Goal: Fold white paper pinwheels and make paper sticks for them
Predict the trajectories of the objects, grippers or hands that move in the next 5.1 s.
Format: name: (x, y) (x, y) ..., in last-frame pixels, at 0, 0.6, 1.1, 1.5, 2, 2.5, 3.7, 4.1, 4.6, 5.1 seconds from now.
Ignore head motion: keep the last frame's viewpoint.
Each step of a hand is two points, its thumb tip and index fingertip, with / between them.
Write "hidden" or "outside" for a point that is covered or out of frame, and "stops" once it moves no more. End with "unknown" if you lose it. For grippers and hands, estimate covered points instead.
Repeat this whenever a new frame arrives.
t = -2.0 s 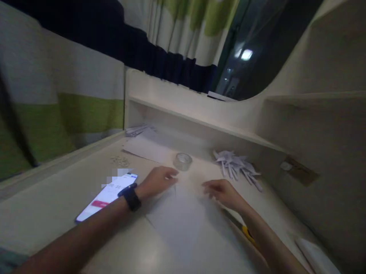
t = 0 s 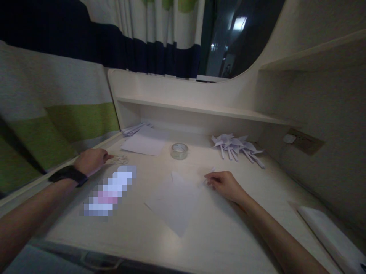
white paper square folded into a pinwheel: (176, 202) (176, 202) (176, 202) (176, 202) (181, 201) (173, 193) stops
left hand: (113, 155)/(104, 163) (106, 159)/(107, 158) (109, 152)/(99, 156) (168, 175)/(167, 178) (176, 181)/(181, 181) (154, 220)/(163, 216) (181, 223)/(184, 219) (186, 223)/(184, 221) (190, 220)/(189, 223) (187, 221)/(195, 220)
right hand: (210, 181)/(204, 180) (211, 181)/(204, 180) (211, 180)/(204, 178) (198, 188)/(192, 178) (198, 185)/(194, 188) (204, 174)/(206, 182) (192, 190)/(196, 198) (193, 186)/(196, 194) (198, 179)/(197, 186) (194, 182)/(196, 188)

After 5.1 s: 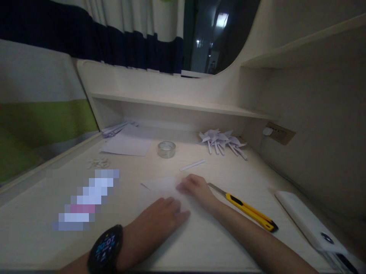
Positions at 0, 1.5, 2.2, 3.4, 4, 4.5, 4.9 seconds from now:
white paper square folded into a pinwheel: (163, 191) (179, 186) (179, 184) (185, 185) stops
left hand: (177, 219)/(185, 217) (174, 203)/(174, 194) (175, 204)/(175, 196) (174, 199)/(179, 193) (175, 197)/(175, 203) (174, 201)/(174, 212) (176, 203)/(177, 208)
right hand: (182, 180)/(184, 186) (183, 203)/(185, 208) (183, 204)/(186, 210) (186, 202)/(188, 209) (186, 203)/(189, 210) (191, 210)/(191, 213) (186, 207)/(191, 211)

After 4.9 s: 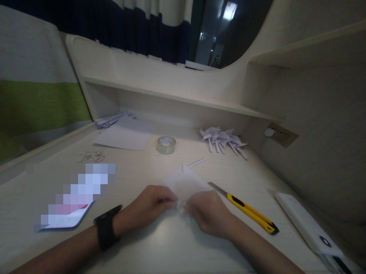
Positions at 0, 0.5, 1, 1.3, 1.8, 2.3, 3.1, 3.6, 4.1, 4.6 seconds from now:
white paper square folded into a pinwheel: (184, 186) (185, 188) (183, 192) (182, 192) (182, 192) (183, 191) (181, 223) (171, 229) (175, 231) (183, 228)
left hand: (176, 204)/(177, 208) (176, 207)/(180, 210) (176, 208)/(176, 213) (176, 208)/(177, 214) (179, 211)/(177, 214) (180, 208)/(176, 206) (204, 214)/(213, 205) (195, 215)/(203, 198) (193, 214)/(197, 196) (197, 194)/(197, 192)
right hand: (188, 208)/(192, 212) (185, 209)/(189, 217) (184, 217)/(183, 212) (183, 220)/(183, 214) (180, 226)/(185, 211) (178, 222)/(180, 210) (184, 263)/(176, 264) (203, 267)/outside (215, 253)/(203, 265) (212, 219)/(208, 217)

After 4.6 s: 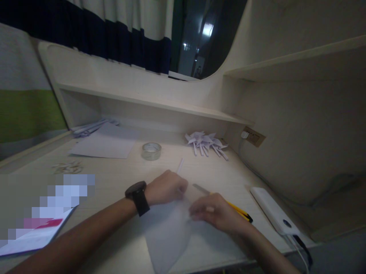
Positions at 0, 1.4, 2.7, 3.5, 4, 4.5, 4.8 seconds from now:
white paper square folded into a pinwheel: (168, 230) (159, 201) (165, 200) (165, 194) (166, 194) (168, 193) (171, 191)
left hand: (182, 196)/(181, 194) (162, 182)/(163, 174) (169, 189)/(169, 192) (179, 177)/(182, 186) (171, 194)/(171, 197) (173, 198)/(174, 199) (175, 202)/(175, 204)
right hand: (194, 217)/(190, 216) (176, 198)/(170, 200) (177, 202)/(166, 203) (179, 202)/(168, 202) (181, 201)/(172, 204) (185, 202)/(181, 203) (184, 204)/(179, 202)

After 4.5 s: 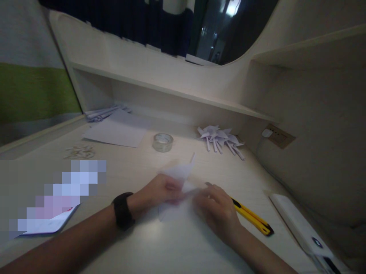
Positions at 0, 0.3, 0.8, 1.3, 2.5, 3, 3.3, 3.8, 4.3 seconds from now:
white paper square folded into a pinwheel: (180, 190) (183, 188) (183, 188) (183, 187) (184, 187) (184, 187) (184, 187) (182, 197) (178, 198)
left hand: (186, 197)/(186, 197) (187, 201)/(187, 202) (187, 200)/(183, 204) (187, 201)/(182, 205) (186, 201)/(182, 210) (186, 201)/(182, 210) (185, 202)/(182, 211) (181, 196)/(182, 205) (179, 190)/(179, 198)
right hand: (198, 202)/(194, 203) (197, 204)/(192, 202) (199, 207)/(190, 200) (199, 209)/(189, 202) (200, 211)/(191, 206) (200, 212)/(191, 206) (200, 209)/(191, 207) (198, 200)/(193, 202) (191, 191)/(189, 193)

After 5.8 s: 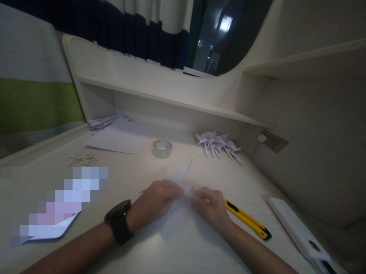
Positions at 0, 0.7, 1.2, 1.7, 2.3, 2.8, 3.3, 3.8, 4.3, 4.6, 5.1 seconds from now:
white paper square folded into a pinwheel: (178, 204) (175, 206) (174, 203) (173, 210) (173, 207) (176, 195) (179, 181) (179, 184) (180, 181) (185, 175) (182, 183)
left hand: (177, 195)/(179, 205) (185, 194)/(183, 202) (186, 195)/(181, 205) (185, 197)/(182, 207) (174, 177)/(170, 187) (161, 184)/(157, 186) (170, 178)/(177, 175) (175, 173)/(177, 176) (173, 175)/(174, 174) (181, 184)/(182, 186) (179, 178)/(180, 185)
right hand: (192, 197)/(191, 202) (194, 198)/(190, 200) (195, 204)/(189, 203) (189, 202)/(189, 199) (196, 193)/(194, 197) (199, 187)/(197, 191) (197, 191)/(194, 194) (196, 191)/(193, 195) (197, 194)/(193, 195) (200, 195)/(196, 194) (199, 197)/(195, 196)

